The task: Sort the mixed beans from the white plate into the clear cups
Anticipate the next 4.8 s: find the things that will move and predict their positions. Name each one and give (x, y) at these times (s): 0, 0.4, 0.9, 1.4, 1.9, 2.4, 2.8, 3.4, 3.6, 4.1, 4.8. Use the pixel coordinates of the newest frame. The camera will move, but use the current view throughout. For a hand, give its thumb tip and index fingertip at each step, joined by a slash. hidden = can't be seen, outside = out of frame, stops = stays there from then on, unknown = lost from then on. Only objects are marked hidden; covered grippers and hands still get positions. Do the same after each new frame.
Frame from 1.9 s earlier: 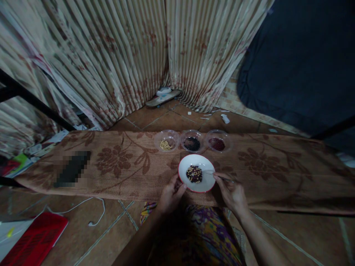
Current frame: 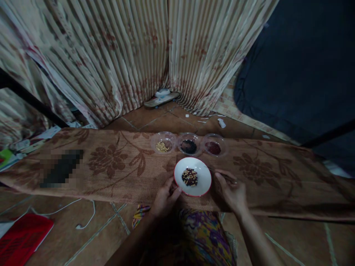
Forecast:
metal tweezers: (224, 177) (211, 176) (209, 176) (208, 175) (234, 150) (210, 175) (207, 176) (204, 174) (204, 174) (207, 173) (193, 146)
right hand: (219, 174)/(216, 171) (212, 178)/(209, 177) (207, 178)/(204, 177) (208, 178)/(204, 177) (232, 150)/(228, 150) (209, 178)/(206, 176) (207, 179)/(203, 178) (205, 177)/(201, 177) (205, 176)/(201, 177) (208, 174)/(204, 174) (191, 148)/(188, 147)

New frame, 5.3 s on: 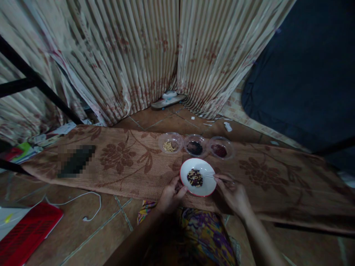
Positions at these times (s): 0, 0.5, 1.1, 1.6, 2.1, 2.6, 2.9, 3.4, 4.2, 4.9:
metal tweezers: (216, 178) (212, 176) (209, 166) (201, 149) (215, 179) (213, 179) (212, 179) (213, 173) (213, 164) (212, 175)
right hand: (217, 179)/(213, 179) (211, 179)/(207, 180) (210, 168)/(206, 166) (200, 150)/(196, 149) (216, 180)/(214, 179) (212, 181)/(209, 180) (212, 181)/(209, 180) (214, 176)/(211, 175) (212, 165)/(209, 164) (210, 177)/(207, 176)

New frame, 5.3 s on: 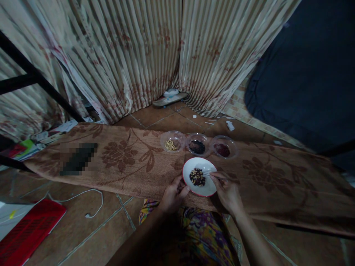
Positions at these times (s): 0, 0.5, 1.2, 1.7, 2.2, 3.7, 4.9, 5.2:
metal tweezers: (213, 175) (215, 171) (219, 157) (219, 174) (214, 174) (212, 177) (216, 170) (199, 142)
right hand: (212, 177)/(209, 176) (214, 171)/(210, 171) (216, 158)/(212, 158) (218, 175)/(212, 175) (213, 175)/(208, 174) (212, 178)/(209, 178) (214, 170)/(210, 170) (198, 142)/(193, 143)

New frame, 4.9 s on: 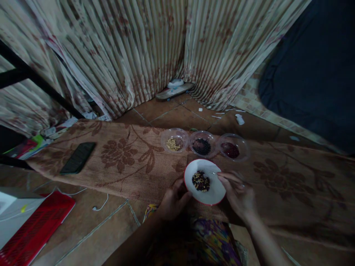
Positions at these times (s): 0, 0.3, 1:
metal tweezers: (224, 177) (204, 145) (228, 186)
right hand: (221, 177)/(216, 176) (202, 145)/(197, 145) (230, 189)/(225, 186)

